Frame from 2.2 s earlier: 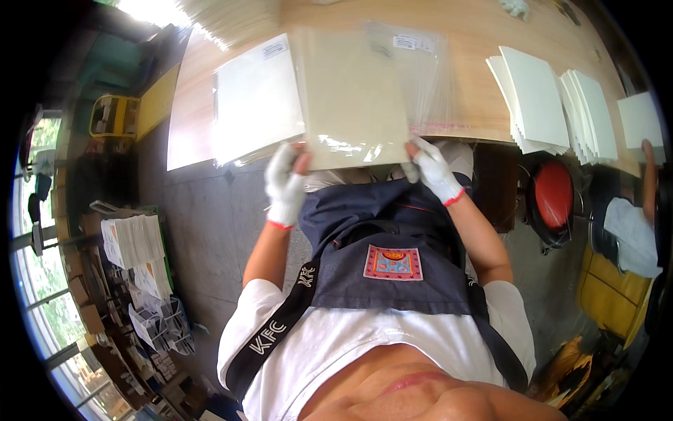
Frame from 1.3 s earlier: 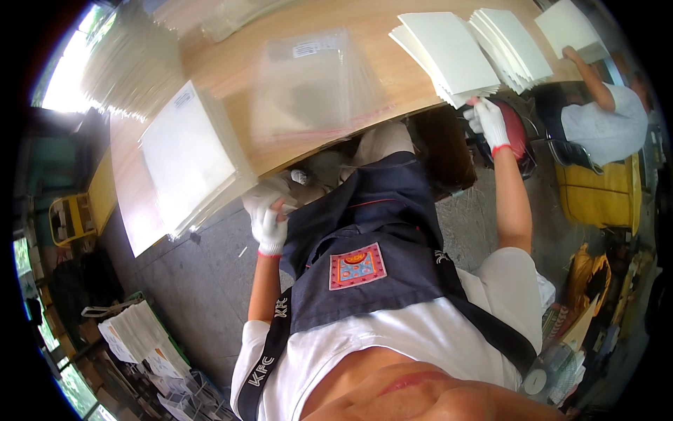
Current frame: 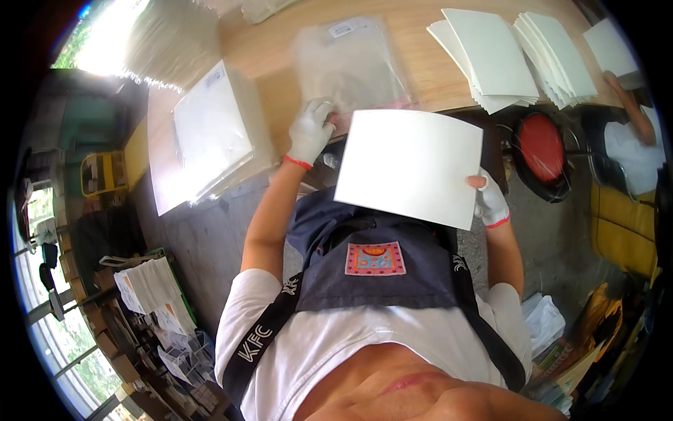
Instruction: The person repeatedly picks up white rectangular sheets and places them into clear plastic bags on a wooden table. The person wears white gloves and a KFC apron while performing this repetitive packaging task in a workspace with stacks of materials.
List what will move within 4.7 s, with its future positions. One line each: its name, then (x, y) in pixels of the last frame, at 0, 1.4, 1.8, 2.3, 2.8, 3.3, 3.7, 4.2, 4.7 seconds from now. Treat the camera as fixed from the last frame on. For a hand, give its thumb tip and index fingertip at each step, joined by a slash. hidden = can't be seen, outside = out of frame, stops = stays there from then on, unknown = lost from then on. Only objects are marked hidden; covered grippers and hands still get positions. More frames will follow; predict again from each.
white rectangular sheet: (410, 166) (421, 121) (403, 159) (408, 125) (408, 124) (368, 120) (381, 124) (357, 86) (355, 87)
clear plastic bag: (349, 68) (344, 66) (350, 66) (346, 59) (344, 60) (341, 91) (367, 99) (361, 89) (358, 91)
left hand: (331, 118)/(331, 113) (306, 188)/(303, 186) (329, 115)/(330, 104) (325, 102)/(319, 100) (339, 116)/(344, 112) (341, 151)/(347, 147) (358, 165)/(363, 169) (351, 159)/(352, 159) (338, 159)/(345, 157)
right hand: (472, 177)/(453, 160) (476, 150)/(464, 136) (463, 172)/(448, 155) (447, 164)/(441, 156) (449, 165)/(441, 154) (409, 154)/(402, 148) (414, 168)/(408, 165) (394, 145)/(380, 141) (349, 161)/(354, 153)

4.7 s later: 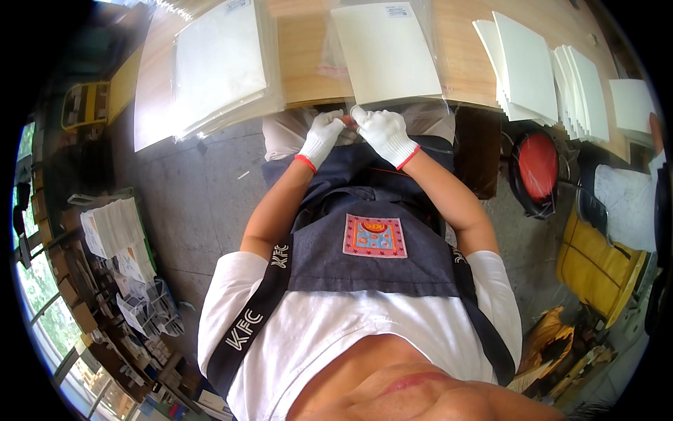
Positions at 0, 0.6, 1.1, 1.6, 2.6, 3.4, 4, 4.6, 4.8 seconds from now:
white rectangular sheet: (386, 53) (383, 55) (376, 61) (367, 72) (221, 58) stops
clear plastic bag: (387, 58) (384, 59) (378, 66) (368, 72) (220, 58) stops
white rectangular sheet: (526, 65) (526, 65) (526, 65) (526, 65) (526, 65) (527, 68) (496, 105) (418, 105) (419, 100)
clear plastic bag: hidden hidden hidden (386, 36) (386, 36) (386, 36) (383, 33) (384, 26) (380, 23)
left hand: (344, 120)/(351, 120) (340, 119)/(345, 122) (322, 123)/(322, 115) (329, 119)/(325, 119) (182, 131)/(174, 114) (361, 90)/(364, 70) (342, 65)/(352, 56) (338, 68)/(350, 59) (341, 71)/(352, 58)
right hand: (357, 125)/(364, 119) (352, 126)/(358, 117) (473, 175)/(472, 173) (410, 113)/(417, 113) (283, 84)/(286, 94) (523, 103)/(516, 100) (525, 144)/(521, 129) (449, 145)/(444, 137) (445, 143)/(441, 135)

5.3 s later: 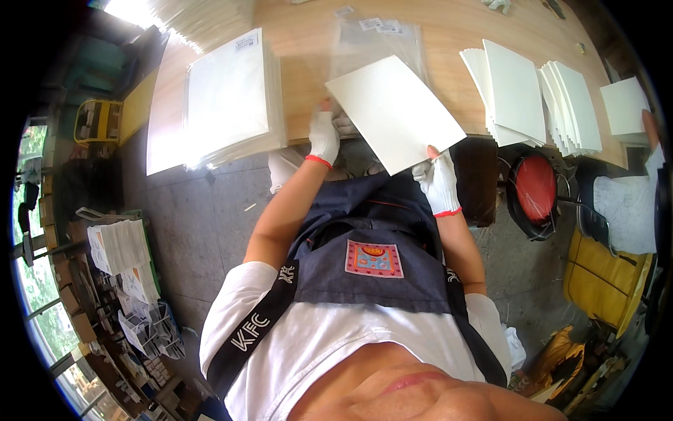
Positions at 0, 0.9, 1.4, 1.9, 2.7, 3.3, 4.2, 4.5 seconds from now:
white rectangular sheet: (395, 114) (418, 138) (412, 133) (398, 126) (403, 119) (387, 89) (386, 94) (385, 100)
clear plastic bag: (368, 55) (378, 57) (375, 63) (367, 80) (401, 110) (384, 90) (386, 99) (386, 105)
left hand: (332, 108)/(337, 98) (342, 80)/(348, 74) (337, 110)/(344, 100) (351, 116)/(342, 103) (370, 170)/(373, 172) (352, 149)/(354, 150) (346, 153)/(350, 157) (334, 157)/(335, 153)
right hand: (431, 146)/(426, 138) (467, 163)/(457, 147) (452, 168)/(448, 155) (434, 164)/(435, 151) (418, 162)/(412, 158) (377, 138)/(371, 127) (409, 149)/(407, 150) (471, 202)/(475, 204)

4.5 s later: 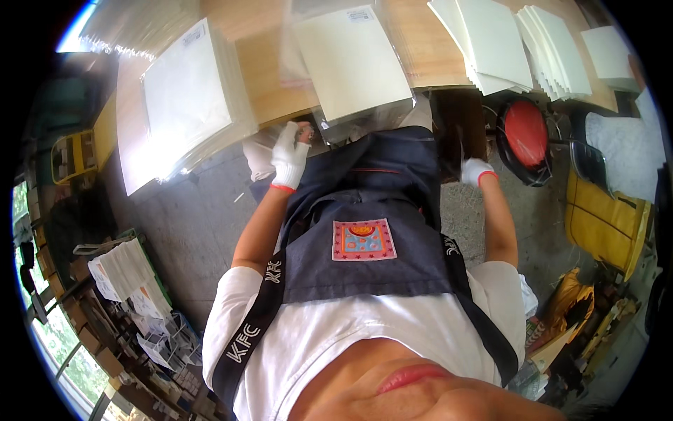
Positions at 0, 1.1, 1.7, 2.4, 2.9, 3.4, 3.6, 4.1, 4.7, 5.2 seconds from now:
white rectangular sheet: (353, 63) (332, 76) (318, 62) (190, 83) (183, 95) stops
clear plastic bag: (355, 68) (332, 76) (318, 62) (190, 83) (183, 95) stops
white rectangular sheet: (494, 42) (494, 42) (494, 42) (494, 42) (492, 40) (481, 62) (489, 65) (376, 113) (375, 93) (362, 80)
clear plastic bag: hidden hidden hidden (337, 38) (337, 38) (346, 29) (346, 32) (339, 29) (331, 41) (349, 60)
left hand: (311, 132)/(310, 127) (287, 125)/(290, 124) (271, 113)/(270, 119) (198, 128)/(182, 111) (277, 127)/(274, 100) (341, 82)/(340, 64) (316, 84)/(316, 70) (294, 84)/(301, 71) (316, 103)/(316, 78) (331, 118)/(338, 109)
right hand: (462, 155)/(466, 156) (445, 137)/(457, 121) (379, 95)/(372, 97) (286, 96)/(295, 95) (488, 73)/(481, 74) (489, 98)/(476, 100) (502, 102)/(500, 100) (422, 128)/(408, 113) (411, 129)/(404, 118) (397, 114)/(390, 111)

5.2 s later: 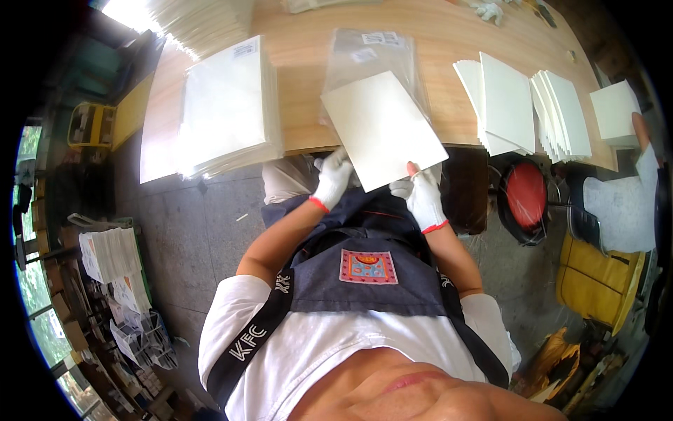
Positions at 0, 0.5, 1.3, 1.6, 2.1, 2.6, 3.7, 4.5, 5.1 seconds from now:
white rectangular sheet: (385, 128) (377, 105) (375, 113) (374, 111) (363, 123) (252, 96) (221, 106) stops
clear plastic bag: (376, 107) (378, 109) (376, 117) (373, 114) (363, 123) (252, 96) (221, 106) stops
white rectangular sheet: (508, 101) (508, 101) (508, 101) (508, 101) (508, 101) (508, 101) (507, 104) (493, 127) (411, 152)
left hand: (350, 159)/(358, 152) (342, 167)/(345, 169) (326, 171)/(329, 173) (345, 171)/(346, 166) (324, 161)/(323, 159) (194, 160)/(193, 141) (335, 144)/(340, 131) (342, 117)/(352, 107) (333, 116)/(346, 107)
right hand: (411, 165)/(405, 162) (380, 171)/(371, 168) (464, 218)/(467, 221) (424, 162)/(428, 157) (423, 148)/(418, 161) (320, 130)/(314, 142) (495, 130)/(490, 127) (512, 169)/(509, 159) (444, 190)/(440, 178)

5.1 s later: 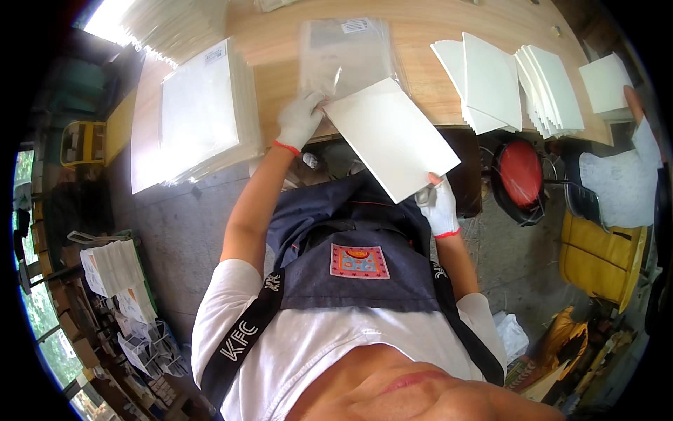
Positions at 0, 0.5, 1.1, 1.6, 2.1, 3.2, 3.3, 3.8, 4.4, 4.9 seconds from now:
white rectangular sheet: (392, 137) (380, 123) (362, 94) (357, 93) (349, 97) (346, 109) (338, 100) (195, 111) stops
clear plastic bag: (345, 63) (340, 69) (363, 99) (358, 97) (349, 102) (346, 109) (338, 100) (195, 111) stops
white rectangular sheet: (492, 80) (492, 80) (492, 80) (492, 80) (492, 80) (492, 80) (492, 80) (492, 80) (492, 80) (516, 83)
left hand: (313, 109)/(325, 99) (327, 119)/(329, 109) (344, 161)/(350, 161) (328, 157)/(333, 160) (311, 163)/(315, 162) (314, 151)/(309, 152) (303, 150)/(295, 150) (168, 176)/(165, 163) (281, 173)/(281, 163) (362, 98)/(360, 89)
right hand: (431, 173)/(427, 162) (416, 160)/(414, 150) (396, 147)/(382, 140) (338, 165)/(345, 159) (463, 189)/(462, 191) (401, 142)/(395, 146) (390, 146)/(386, 148) (242, 130)/(256, 144) (515, 132)/(508, 130) (513, 100)/(511, 99)

